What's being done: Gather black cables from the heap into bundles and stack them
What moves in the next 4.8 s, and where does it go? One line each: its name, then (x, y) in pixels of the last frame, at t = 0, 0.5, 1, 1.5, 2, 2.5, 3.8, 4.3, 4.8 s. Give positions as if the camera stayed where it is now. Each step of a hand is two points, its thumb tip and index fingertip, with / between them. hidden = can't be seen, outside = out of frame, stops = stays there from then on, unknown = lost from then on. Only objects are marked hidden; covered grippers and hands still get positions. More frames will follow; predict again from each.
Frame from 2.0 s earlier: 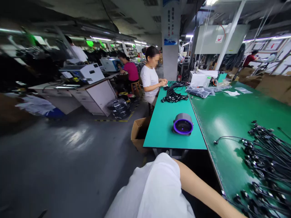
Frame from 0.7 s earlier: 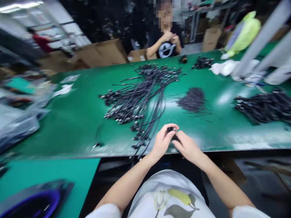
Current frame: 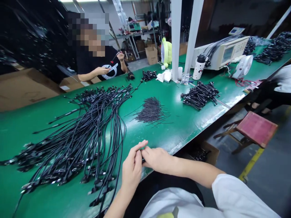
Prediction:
black cable: (143, 160) (173, 112) hidden hidden hidden hidden hidden hidden hidden
black cable: hidden hidden hidden hidden (105, 156) (85, 181) (63, 214) outside (68, 217)
left hand: (139, 152)/(144, 145) (132, 161)/(130, 147) (111, 181)/(108, 168) (78, 192)/(71, 183) outside outside outside outside outside
right hand: (140, 163)/(141, 152) (171, 118)/(174, 116) unknown

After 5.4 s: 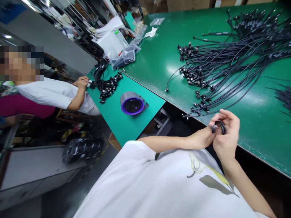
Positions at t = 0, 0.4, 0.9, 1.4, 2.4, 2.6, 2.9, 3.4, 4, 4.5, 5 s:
black cable: (219, 127) (220, 144) (223, 142) (233, 144) (244, 132) (246, 129) (254, 130) (243, 114) (240, 117) (216, 123) (231, 114)
black twist tie: hidden hidden hidden hidden hidden outside outside (244, 126) hidden hidden hidden
left hand: (218, 139)/(220, 138) (218, 142)/(223, 148) (227, 136)/(229, 148) (240, 143)/(236, 149) (239, 131)/(234, 138) (242, 129)/(238, 136) (254, 130)/(248, 134) (245, 118)/(248, 121) (225, 122)/(231, 125) (222, 120)/(224, 121) (230, 112)/(239, 116)
right hand: (214, 128)/(222, 113) (227, 117)/(222, 116) (252, 114)/(240, 120) (267, 120)/(248, 127) outside outside outside (247, 131)/(245, 131) (229, 133)/(216, 127) unknown

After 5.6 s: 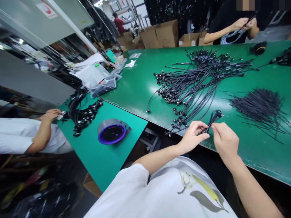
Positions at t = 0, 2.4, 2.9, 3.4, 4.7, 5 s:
black cable: hidden (193, 135) (179, 129) (178, 132) (198, 146) (203, 146)
left hand: (209, 135)/(208, 129) (182, 139)/(189, 145) (163, 112)/(172, 117) (168, 121)/(179, 120) (197, 152)/(199, 156) (203, 146)/(205, 156)
right hand: (214, 127)/(211, 127) (205, 137)/(209, 134) (208, 146)/(206, 146) (199, 159)/(203, 160) (217, 126)/(195, 131) (216, 127)/(208, 133)

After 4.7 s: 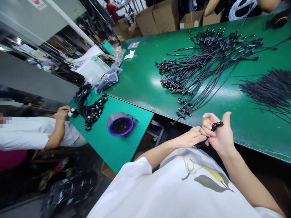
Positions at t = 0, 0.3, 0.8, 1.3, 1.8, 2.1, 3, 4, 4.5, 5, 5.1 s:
black cable: (209, 133) (215, 133) (226, 127) (225, 127) (225, 128) (220, 128) (225, 113) (213, 125) (210, 126) (206, 126) (201, 130)
black twist tie: hidden hidden hidden hidden hidden (290, 101) (231, 125) hidden hidden hidden (202, 125)
left hand: (208, 139)/(209, 143) (215, 132)/(216, 142) (224, 128)/(219, 136) unknown
right hand: (230, 111)/(206, 118) (230, 112)/(221, 119) outside outside (280, 101)/(287, 100) (285, 101)/outside (234, 127)/(232, 128) (219, 128)/(217, 131) unknown

